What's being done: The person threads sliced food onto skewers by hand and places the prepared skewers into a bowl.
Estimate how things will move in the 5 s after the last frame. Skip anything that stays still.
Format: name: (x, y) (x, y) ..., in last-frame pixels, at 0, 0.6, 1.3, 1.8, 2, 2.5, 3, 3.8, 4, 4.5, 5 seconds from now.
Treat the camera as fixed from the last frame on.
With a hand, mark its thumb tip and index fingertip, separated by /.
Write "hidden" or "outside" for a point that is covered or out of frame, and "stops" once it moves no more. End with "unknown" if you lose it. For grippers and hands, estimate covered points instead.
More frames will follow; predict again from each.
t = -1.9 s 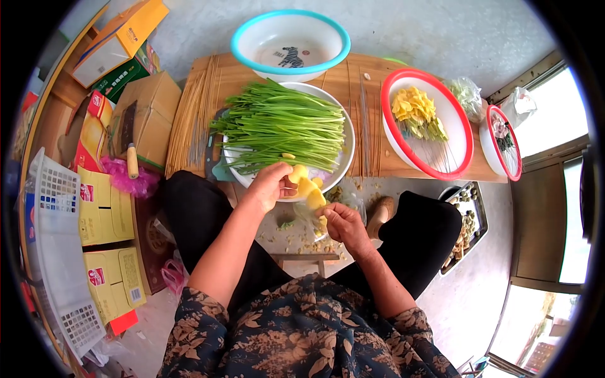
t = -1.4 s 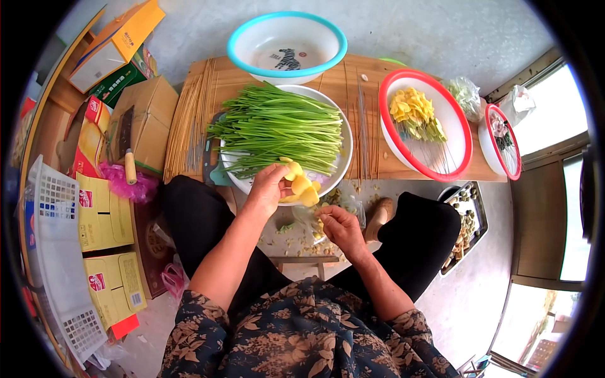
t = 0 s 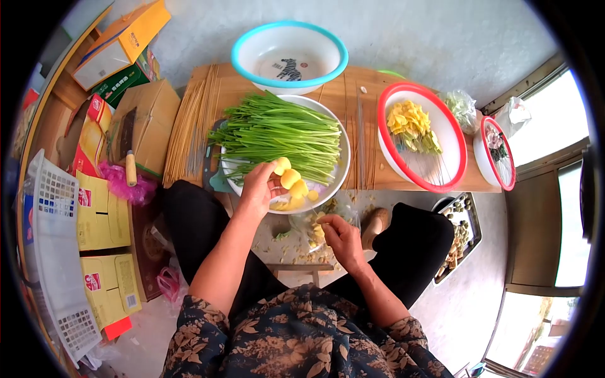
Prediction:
skewer loaded with potato slices: (293, 182) (416, 114) (412, 114) hidden hidden hidden hidden hidden hidden hidden hidden
left hand: (274, 163)/(279, 164) (282, 170)/(290, 171) (291, 174)/(299, 175) (288, 167)/(296, 168) (259, 135)/(270, 136) (239, 132)/(248, 131) (243, 132)/(252, 132) (246, 131)/(254, 131) (247, 132)/(255, 132) stops
right hand: (325, 226)/(322, 222) (429, 151)/(423, 151) (413, 131)/(415, 131) (380, 178)/(381, 177) (374, 185)/(374, 184) (355, 195)/(359, 201) (347, 190)/(355, 195) (352, 184)/(354, 192) (354, 183)/(357, 190) (354, 173)/(358, 177) (355, 167)/(358, 171)

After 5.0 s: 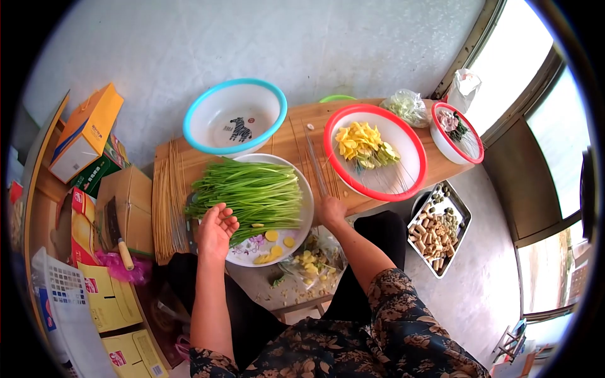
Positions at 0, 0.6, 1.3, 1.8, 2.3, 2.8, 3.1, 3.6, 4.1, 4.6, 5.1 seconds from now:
thin metal skewer: hidden (318, 183) (288, 208) (269, 205) stops
left hand: (216, 208)/(222, 206) (217, 208)/(224, 206) (231, 207)/(238, 205) (289, 224)/(299, 226) (288, 222)/(299, 224) stops
right hand: (320, 204)/(324, 206) (316, 214)/(321, 216) (295, 236)/(296, 239) (276, 248)/(276, 245) (278, 248)/(277, 238) stops

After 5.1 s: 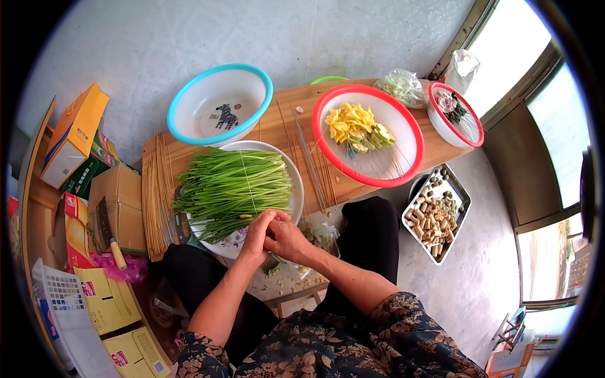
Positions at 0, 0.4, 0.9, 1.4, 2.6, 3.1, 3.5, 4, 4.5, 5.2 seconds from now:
thin metal skewer: (251, 192) (250, 192) (250, 193) (250, 193) (251, 194) (252, 194) (266, 200) (286, 211) (294, 230) (278, 265)
round yellow potato slice: (260, 228) (260, 228) (260, 228) (260, 228) (260, 228) (260, 228) (260, 228) (265, 230) (263, 231) (233, 210)
left hand: (270, 212)/(282, 217) (270, 212)/(281, 221) (269, 213)/(279, 222) (269, 213)/(279, 222) (269, 215)/(279, 223) (269, 214)/(280, 223) (217, 204)/(224, 208) (257, 229)/(261, 224) (256, 227)/(259, 222) (229, 210)/(230, 207)
right hand: (262, 238)/(266, 228) (263, 237)/(266, 228) (262, 238)/(263, 229) (262, 239)/(262, 228) (262, 239)/(263, 229) (262, 238)/(264, 229) (279, 229)/(278, 216) (294, 236)/(294, 235) (296, 239)/(297, 241) (287, 269)/(279, 264)

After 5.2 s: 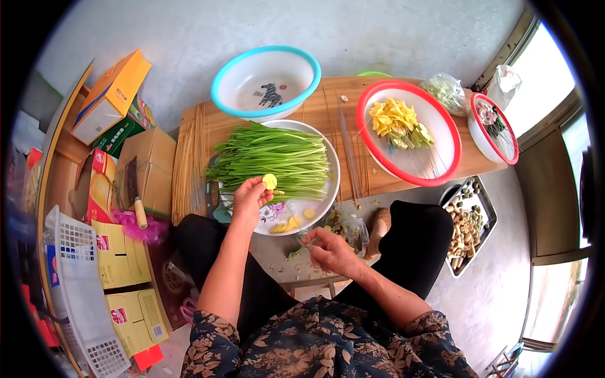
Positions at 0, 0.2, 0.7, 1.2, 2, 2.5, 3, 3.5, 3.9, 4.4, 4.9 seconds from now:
thin metal skewer: (304, 244) (304, 246) (304, 247) (322, 251) (328, 250) (326, 251) (323, 250) (323, 248) (324, 248) stops
round yellow potato slice: (269, 181) (267, 180) (268, 180) (295, 193) (296, 190) (293, 195) (288, 198) (287, 201) (289, 202) (292, 207) (294, 207)
left hand: (264, 182)/(265, 180) (263, 182)/(264, 179) (263, 181)/(264, 179) (289, 192)/(291, 190) (293, 193)/(296, 190) (288, 190)/(292, 190) (284, 193)/(290, 195) (285, 196)/(290, 198) stops
right hand: (314, 249)/(306, 243) (314, 251)/(305, 245) (313, 251)/(305, 246) (309, 223)/(304, 219) (310, 215)/(303, 205) (307, 216)/(301, 205) (306, 220)/(298, 208) (308, 221)/(299, 210) (309, 219)/(301, 211) (309, 217)/(301, 215) (309, 219)/(303, 218)

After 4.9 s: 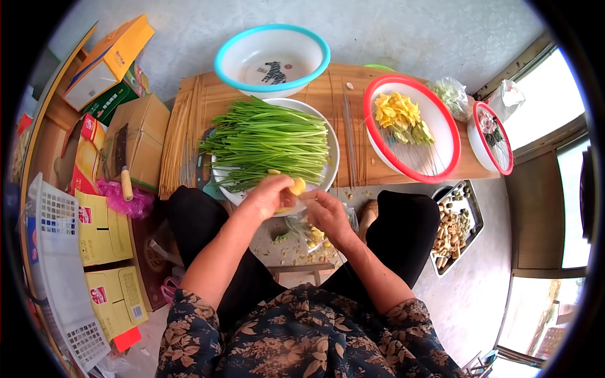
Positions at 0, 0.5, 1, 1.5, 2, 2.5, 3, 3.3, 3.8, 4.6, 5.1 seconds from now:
thin metal skewer: (325, 236) (339, 231) (340, 233) (340, 235) (338, 235) (330, 242) (321, 238) (320, 238) (321, 236) stops
round yellow potato slice: (298, 186) (320, 179) (321, 180) (322, 182) (318, 184) (307, 193) (295, 198) (295, 198) (297, 199) (293, 193) (293, 190)
round yellow potato slice: hidden hidden (277, 204) (268, 201) (265, 201) (275, 182) (279, 174) (279, 173) (285, 177) stops
left hand: (288, 177)/(293, 180) (286, 200)/(287, 192) (274, 208)/(275, 199) (266, 200)/(268, 194) (259, 198)/(263, 194) (270, 181)/(269, 179) (274, 173)/(274, 169) (275, 172)/(274, 169) (282, 177)/(281, 174) (279, 174)/(279, 172) (278, 172)/(279, 170)
right hand: (308, 201)/(302, 200) (327, 192)/(321, 194) unknown

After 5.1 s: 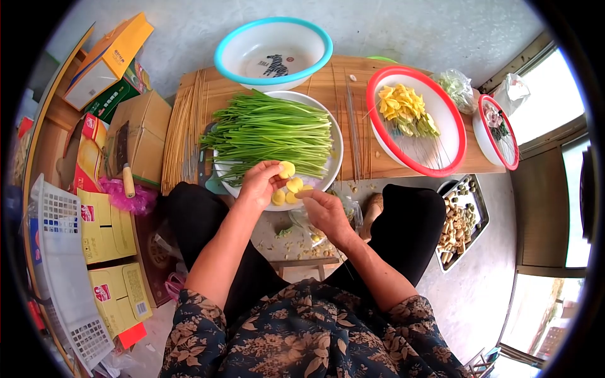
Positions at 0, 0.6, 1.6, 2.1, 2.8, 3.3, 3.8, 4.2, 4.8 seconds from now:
left hand: (280, 165)/(281, 163) (277, 164)/(283, 167) (277, 165)/(282, 167) (276, 164)/(281, 166) (275, 164)/(282, 167) (277, 163)/(286, 165) stops

